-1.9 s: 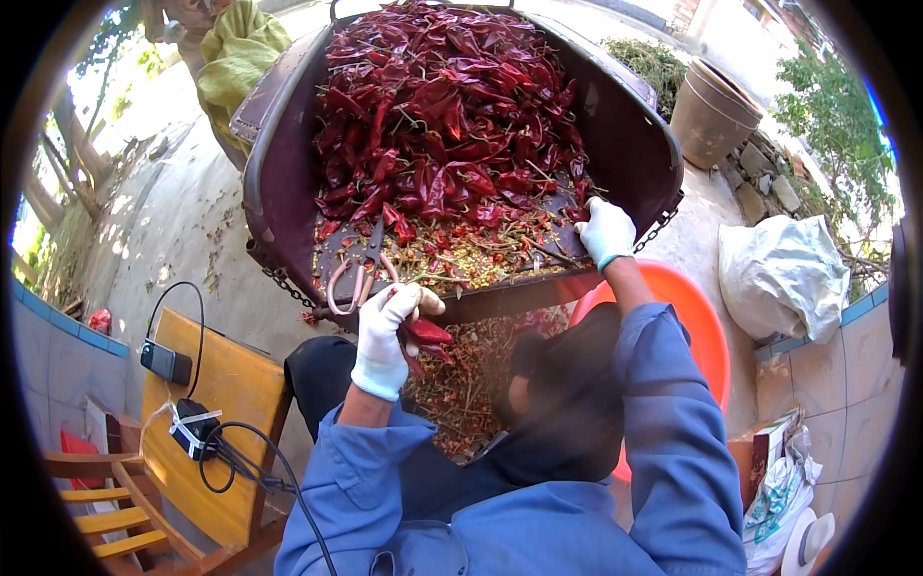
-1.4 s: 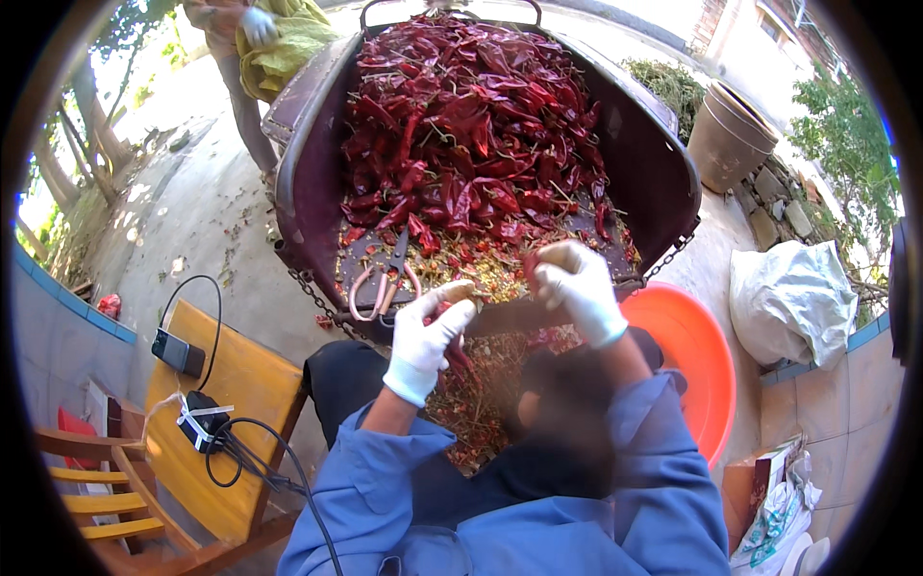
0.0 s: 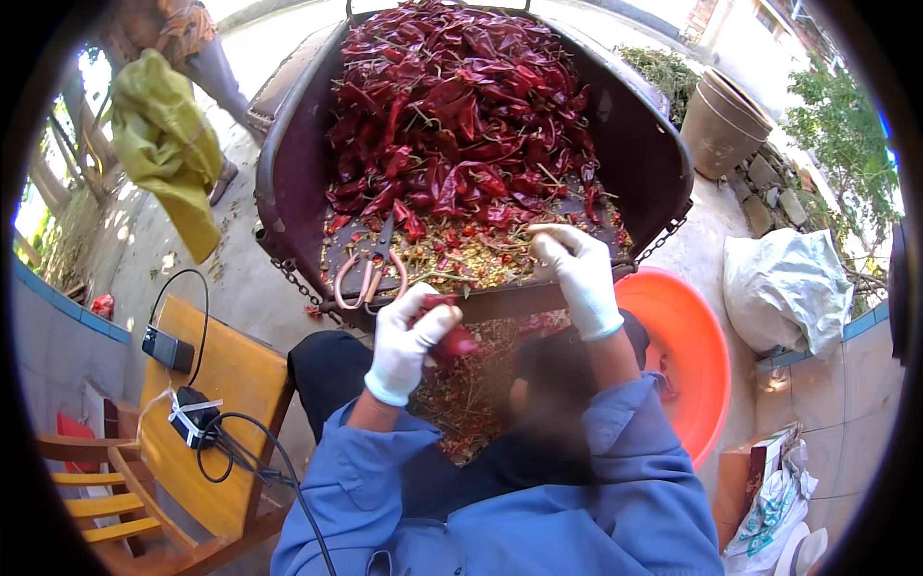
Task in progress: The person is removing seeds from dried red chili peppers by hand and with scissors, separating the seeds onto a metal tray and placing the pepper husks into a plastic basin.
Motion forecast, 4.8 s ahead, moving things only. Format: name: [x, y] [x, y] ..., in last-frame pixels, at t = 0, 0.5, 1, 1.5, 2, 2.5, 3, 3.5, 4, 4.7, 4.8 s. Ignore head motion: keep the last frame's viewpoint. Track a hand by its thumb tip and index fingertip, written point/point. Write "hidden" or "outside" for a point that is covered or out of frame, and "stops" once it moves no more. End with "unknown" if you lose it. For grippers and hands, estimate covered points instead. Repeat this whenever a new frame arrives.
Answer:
bunch of dried red chili peppers: [448, 336] [444, 344] [445, 301] [449, 312] [446, 322] [443, 335] [450, 338] [466, 307] [458, 317] [443, 335] [433, 327]
dried red chili pepper: hidden [592, 208] [477, 283] [463, 299] hidden hidden hidden hidden hidden hidden hidden
dried red chili pepper: hidden hidden hidden hidden [497, 219] [497, 219] [504, 216] [467, 291] [453, 312] [460, 307] [446, 295]
left hand: [453, 310]/[454, 317] [449, 302]/[454, 289] [478, 297]/[466, 269] [471, 311]/[468, 296] [475, 332]/[474, 315] [434, 303]/[444, 297] [449, 300]/[450, 281] [489, 308]/[477, 260] [472, 315]/[469, 296] [430, 296]/[437, 296] [408, 276]/[421, 280]
right hand: [543, 236]/[535, 232] [592, 211]/[589, 207] [504, 310]/[497, 301] [481, 316]/[478, 285] [483, 312]/[478, 300] [515, 279]/[508, 269] [520, 221]/[525, 211] [489, 290]/[485, 279] [475, 311]/[467, 296] [565, 271]/[546, 267] [586, 296]/[572, 292]

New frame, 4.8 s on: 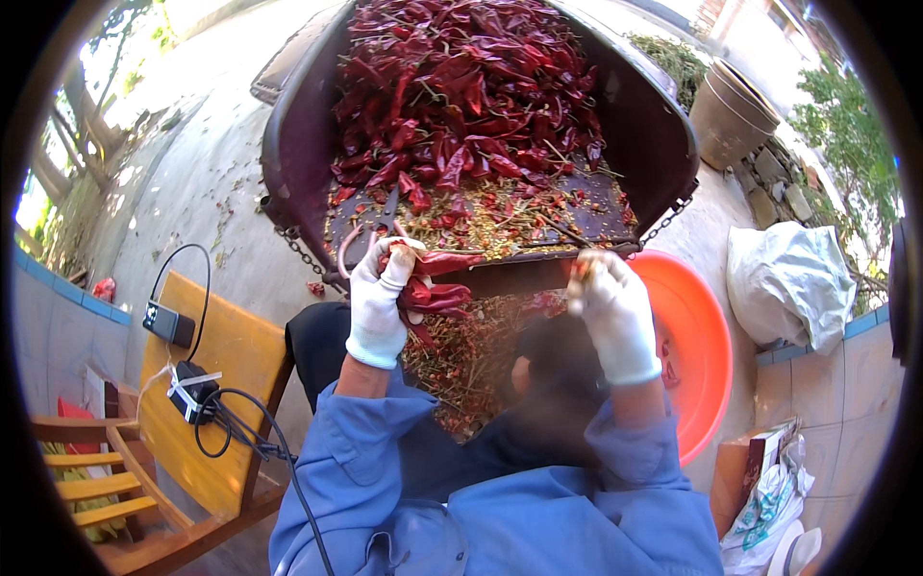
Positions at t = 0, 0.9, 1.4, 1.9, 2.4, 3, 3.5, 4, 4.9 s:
dried red chili pepper: hidden hidden [442, 183] [474, 180] [460, 230] [457, 251] [453, 270] [481, 258] [520, 227]
left hand: [410, 244]/[423, 249] [406, 191]/[416, 182] [397, 212]/[409, 206] [411, 215]/[414, 205] [446, 237]/[447, 218] [447, 244]/[453, 238] [380, 215]/[394, 213] [450, 218]/[440, 213] [459, 207]/[454, 198]
right hand: [588, 268]/[575, 264] [497, 208]/[478, 188] [459, 184]/[450, 176] [470, 187]/[475, 173] [461, 247]/[463, 221] [450, 271]/[445, 272] [448, 282]/[447, 267] [456, 262]/[455, 273] [498, 219]/[487, 226]

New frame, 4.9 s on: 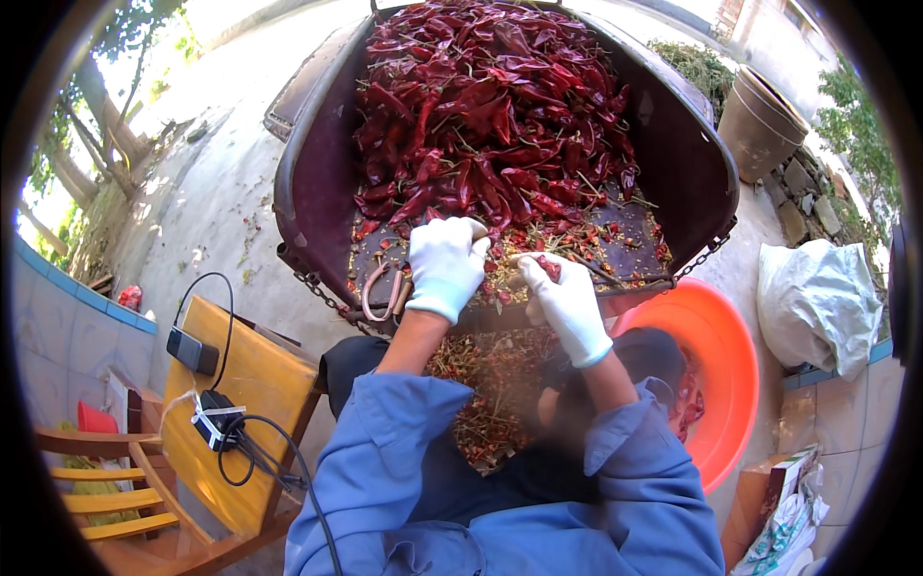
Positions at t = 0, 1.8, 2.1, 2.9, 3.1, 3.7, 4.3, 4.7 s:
dried red chili pepper: [548, 269] [518, 300] [532, 282] [535, 297] [525, 320] [533, 323] [538, 318] [641, 332]
dried red chili pepper: hidden [446, 235] [464, 240] [481, 290] [469, 307] [492, 320] [497, 333] hidden
left hand: [485, 244]/[480, 235] [434, 226]/[437, 220] [458, 246]/[454, 237] [485, 316]/[484, 313] [477, 323]/[480, 328] [473, 335]/[469, 308] [479, 336]/[475, 311] [417, 280]/[413, 269]
right hand: [524, 262]/[514, 267] [488, 313]/[476, 300] [500, 287]/[495, 252] [511, 285]/[486, 272] [496, 306]/[475, 287] [508, 316]/[495, 314] [518, 308]/[504, 330] [665, 316]/[648, 316]

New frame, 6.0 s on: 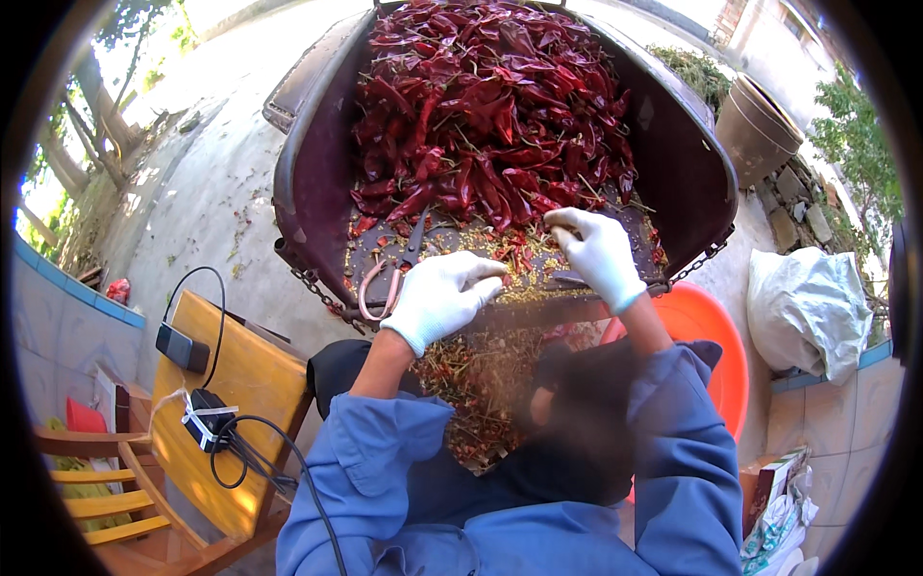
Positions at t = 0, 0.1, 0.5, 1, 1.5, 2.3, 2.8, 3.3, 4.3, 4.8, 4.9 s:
dried red chili pepper: hidden hidden hidden [516, 225] [498, 257] [477, 282] [475, 268] [441, 266] [411, 278] [419, 267] [444, 279]
dried red chili pepper: hidden hidden hidden hidden hidden hidden hidden hidden [482, 234] [504, 226] [493, 240]
left hand: [493, 285]/[498, 272] [490, 277]/[492, 264] [474, 264]/[479, 249] [475, 258]/[478, 237] [503, 279]/[495, 232] [487, 292]/[485, 263] [471, 253]/[480, 256] [456, 258]/[455, 226] [404, 242]/[428, 220] [448, 253]/[447, 229] [471, 268]/[469, 230]
right hand: [552, 232]/[546, 222] [533, 224]/[539, 205] [531, 222]/[531, 217] [510, 227]/[523, 221] [512, 249]/[504, 251] [489, 276]/[494, 267] [516, 230]/[506, 240] [523, 226]/[519, 250] [510, 227]/[496, 210] [502, 221]/[505, 224] [498, 234]/[496, 245]

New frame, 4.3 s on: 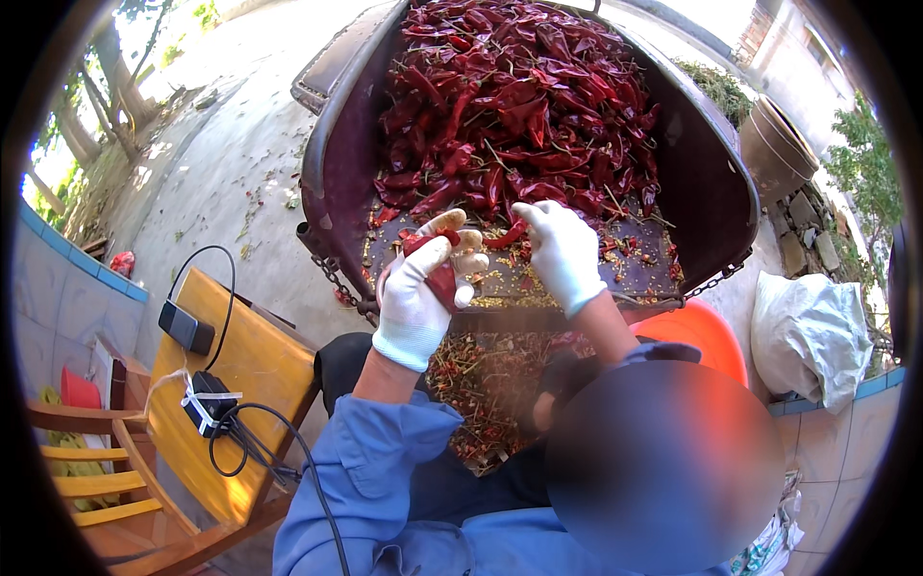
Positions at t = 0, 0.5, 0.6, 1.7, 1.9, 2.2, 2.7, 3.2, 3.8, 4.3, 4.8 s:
dried red chili pepper: [437, 274] [446, 263] [470, 278] [458, 287] [462, 284] [456, 260] [450, 261] [459, 265] [474, 280] [483, 295] [454, 273]
dried red chili pepper: [508, 235] [532, 229] [522, 243] [482, 256] [483, 256] [474, 252] hidden hidden hidden hidden hidden
dried red chili pepper: hidden hidden [546, 195] [544, 184] [564, 184] [541, 216] [495, 237] [496, 254] [495, 266] [489, 259] [482, 253]
left hand: [434, 236]/[459, 217] [477, 252]/[477, 227] [499, 269]/[501, 230] [478, 257]/[483, 231] [483, 256]/[482, 221] [500, 262]/[491, 226] [485, 247]/[481, 233] [492, 258]/[489, 232] [496, 277]/[492, 259] [500, 290]/[501, 274] [450, 240]/[456, 245]
right hand: [537, 230]/[525, 212] [531, 224]/[532, 226] [528, 237]/[523, 248] [552, 192]/[555, 178] [581, 167]/[586, 164] [564, 209]/[561, 214] [519, 252]/[532, 244] [518, 259]/[514, 240] [517, 269]/[531, 249] [519, 262]/[519, 274] [600, 223]/[591, 219]

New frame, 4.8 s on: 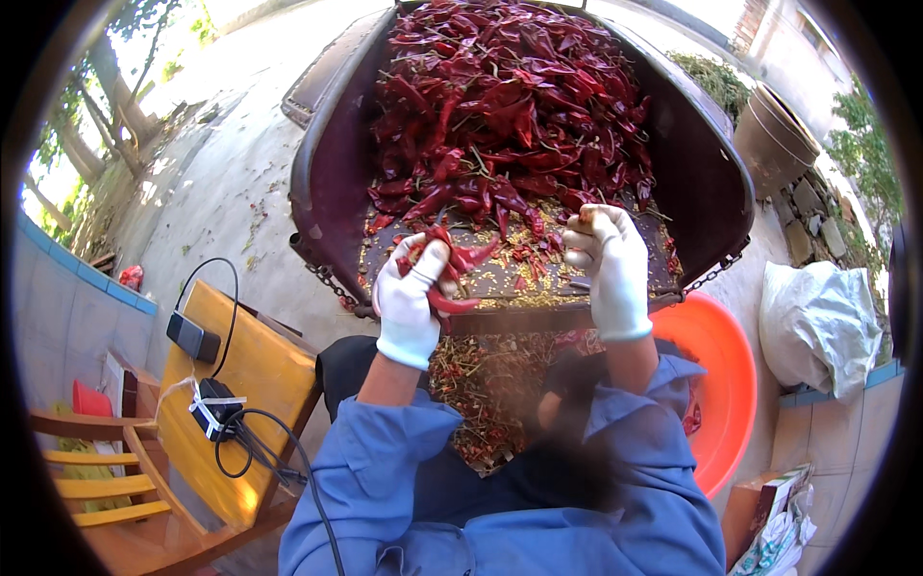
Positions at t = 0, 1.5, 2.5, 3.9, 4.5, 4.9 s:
dried red chili pepper: [443, 276] [459, 298] [443, 313] hidden hidden hidden
dried red chili pepper: [467, 255] [491, 288] [492, 294] hidden hidden hidden
left hand: [437, 244]/[443, 249] [465, 267]/[468, 263] [470, 299]/[464, 287] [663, 360]/[665, 326] [398, 209]/[415, 204] [423, 233]/[439, 226]
right hand: [587, 219]/[578, 216] [470, 330]/[472, 320] [517, 319]/[525, 312] [559, 496]/[557, 485] [515, 246]/[523, 239] [510, 202]/[523, 187]

